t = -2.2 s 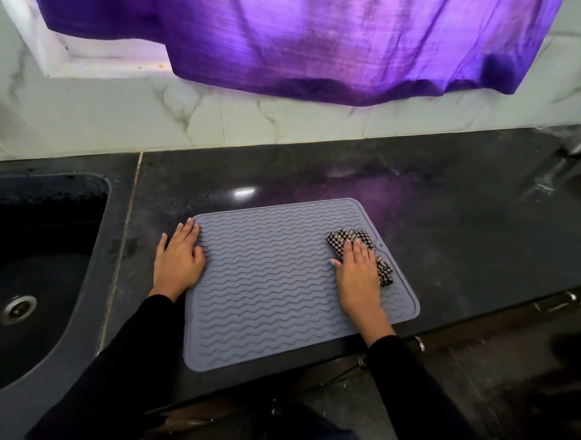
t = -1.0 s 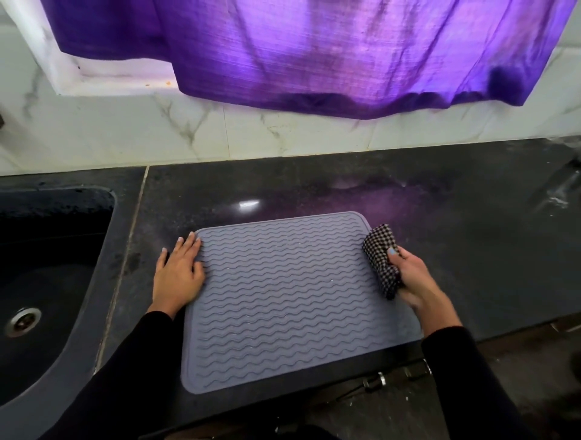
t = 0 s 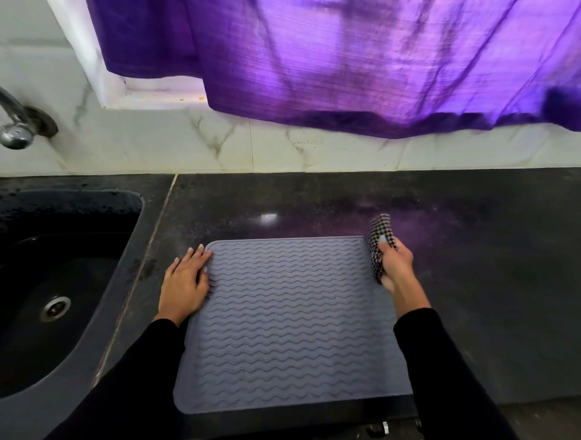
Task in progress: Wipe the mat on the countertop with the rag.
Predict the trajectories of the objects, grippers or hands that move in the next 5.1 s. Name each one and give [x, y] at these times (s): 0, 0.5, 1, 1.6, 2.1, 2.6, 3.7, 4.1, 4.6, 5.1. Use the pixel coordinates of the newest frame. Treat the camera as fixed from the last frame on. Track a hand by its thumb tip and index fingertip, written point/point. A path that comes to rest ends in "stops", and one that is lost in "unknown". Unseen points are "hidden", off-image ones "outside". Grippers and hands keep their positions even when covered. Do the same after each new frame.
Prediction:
black and white checkered rag: [381, 247] [321, 262] [296, 246] [276, 267] [258, 285] [262, 268] [278, 324] [286, 313] [305, 300] [308, 267]
left hand: [205, 269]/[209, 251] [205, 269]/[208, 251] [201, 273]/[197, 251] [198, 281]/[197, 254] [202, 294]/[205, 265] [201, 307]/[204, 275] [205, 307]/[203, 281] [204, 307]/[203, 281] [208, 298]/[207, 271] [208, 299]/[205, 271]
right hand: [379, 240]/[377, 236] [318, 270]/[307, 244] [301, 248]/[291, 233] [275, 277]/[259, 251] [260, 298]/[236, 269] [274, 291]/[260, 258] [274, 338]/[257, 304] [296, 326]/[269, 301] [312, 308]/[287, 285] [322, 287]/[307, 260]

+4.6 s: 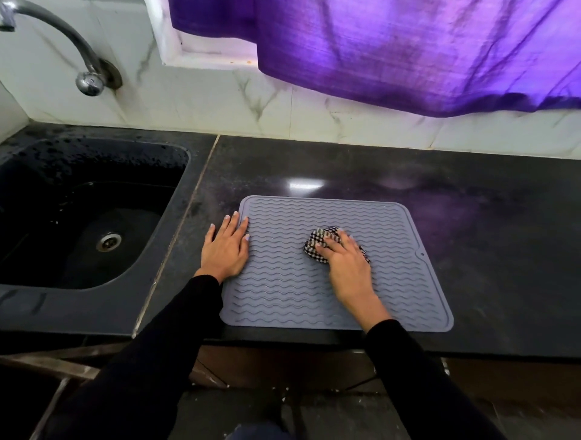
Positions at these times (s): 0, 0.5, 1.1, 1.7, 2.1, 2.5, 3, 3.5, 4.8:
black and white checkered rag: [332, 247] [337, 219] [360, 246] [319, 260] [292, 265] [318, 268] [278, 281] [332, 283] [298, 283]
left hand: [246, 236]/[245, 216] [247, 235]/[244, 216] [244, 236]/[243, 216] [243, 232]/[243, 216] [241, 253]/[239, 232] [240, 256]/[237, 235] [234, 259]/[231, 236] [233, 260]/[233, 238] [230, 270]/[228, 247]
right hand: [338, 254]/[316, 233] [349, 237]/[337, 213] [366, 238]/[344, 228] [324, 274]/[297, 256] [295, 277]/[267, 258] [325, 283]/[294, 264] [283, 295]/[254, 280] [330, 279]/[318, 274] [301, 293]/[275, 276]

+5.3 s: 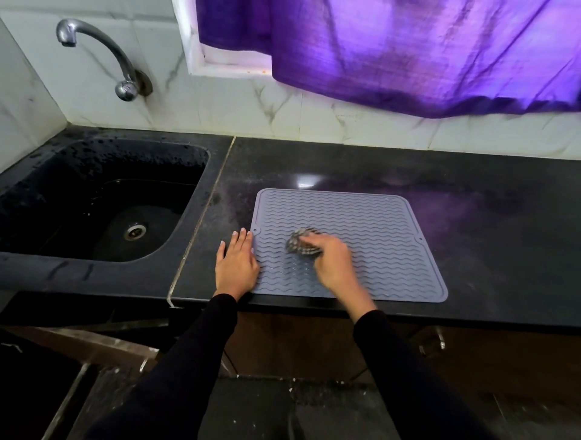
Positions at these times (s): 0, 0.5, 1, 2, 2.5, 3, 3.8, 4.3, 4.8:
black and white checkered rag: [307, 243] [341, 263] [339, 260] [327, 263] [326, 246] [364, 263] [341, 250] [319, 237] [333, 210]
left hand: [251, 249]/[247, 228] [249, 247]/[247, 228] [260, 244]/[255, 224] [267, 226]/[261, 209] [270, 220]/[261, 205] [268, 222]/[260, 204] stops
right hand: [321, 256]/[303, 233] [346, 272]/[329, 253] [342, 277]/[317, 251] [339, 275]/[314, 258] [325, 254]/[315, 230] [363, 248]/[347, 251] [352, 259]/[333, 240] [319, 246]/[303, 222] [341, 205]/[326, 199]

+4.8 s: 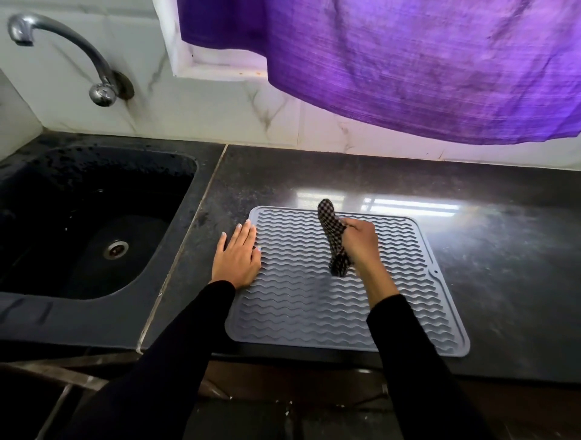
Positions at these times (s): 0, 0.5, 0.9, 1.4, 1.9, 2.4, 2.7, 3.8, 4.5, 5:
black and white checkered rag: [334, 238] [323, 240] [297, 219] [328, 232] [307, 225] [351, 215] [317, 220] [365, 218] [370, 233] [396, 237]
right hand: [343, 233]/[326, 225] [337, 242]/[323, 230] [309, 225]/[296, 208] [341, 227]/[339, 220] [316, 233]/[298, 217] [355, 204]/[357, 203] [328, 230]/[310, 208] [377, 224]/[361, 206] [383, 239]/[362, 224] [403, 231]/[397, 218]

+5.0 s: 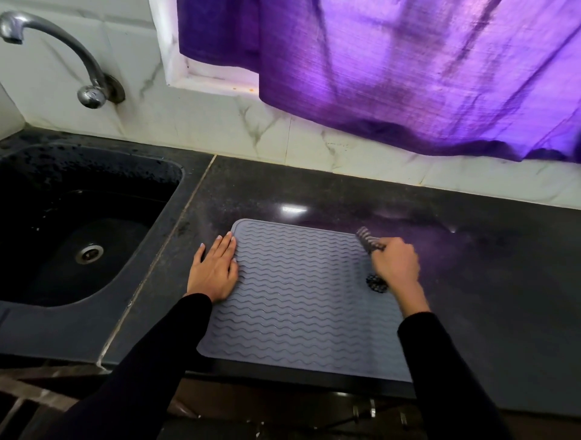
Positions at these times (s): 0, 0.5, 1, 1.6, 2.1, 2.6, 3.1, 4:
black and white checkered rag: [373, 259] [373, 279] [347, 282] [396, 278] [384, 294] [361, 294] [416, 306] [389, 308]
right hand: [380, 253]/[375, 239] [385, 290]/[365, 271] [363, 301]/[338, 274] [415, 285]/[411, 276] [394, 305]/[379, 286] [368, 307]/[350, 280] [429, 324]/[417, 297] [399, 295]/[396, 288]

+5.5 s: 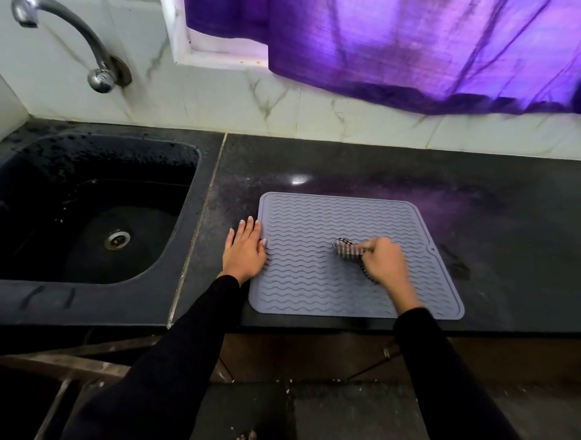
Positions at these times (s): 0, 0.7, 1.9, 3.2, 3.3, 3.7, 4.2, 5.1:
black and white checkered rag: [355, 255] [324, 266] [315, 254] [433, 261] [437, 259] [436, 255] [345, 268] [313, 266]
left hand: [261, 238]/[256, 219] [264, 254]/[256, 232] [263, 260]/[263, 237] [346, 261]/[348, 258] [347, 262]/[346, 259] [324, 236]/[326, 240] [254, 241]/[237, 226] [262, 249]/[252, 233]
right hand: [372, 253]/[356, 244] [324, 280]/[322, 263] [324, 267]/[308, 243] [441, 268]/[447, 245] [445, 268]/[451, 244] [445, 262]/[449, 238] [331, 294]/[330, 262] [332, 268]/[316, 259]

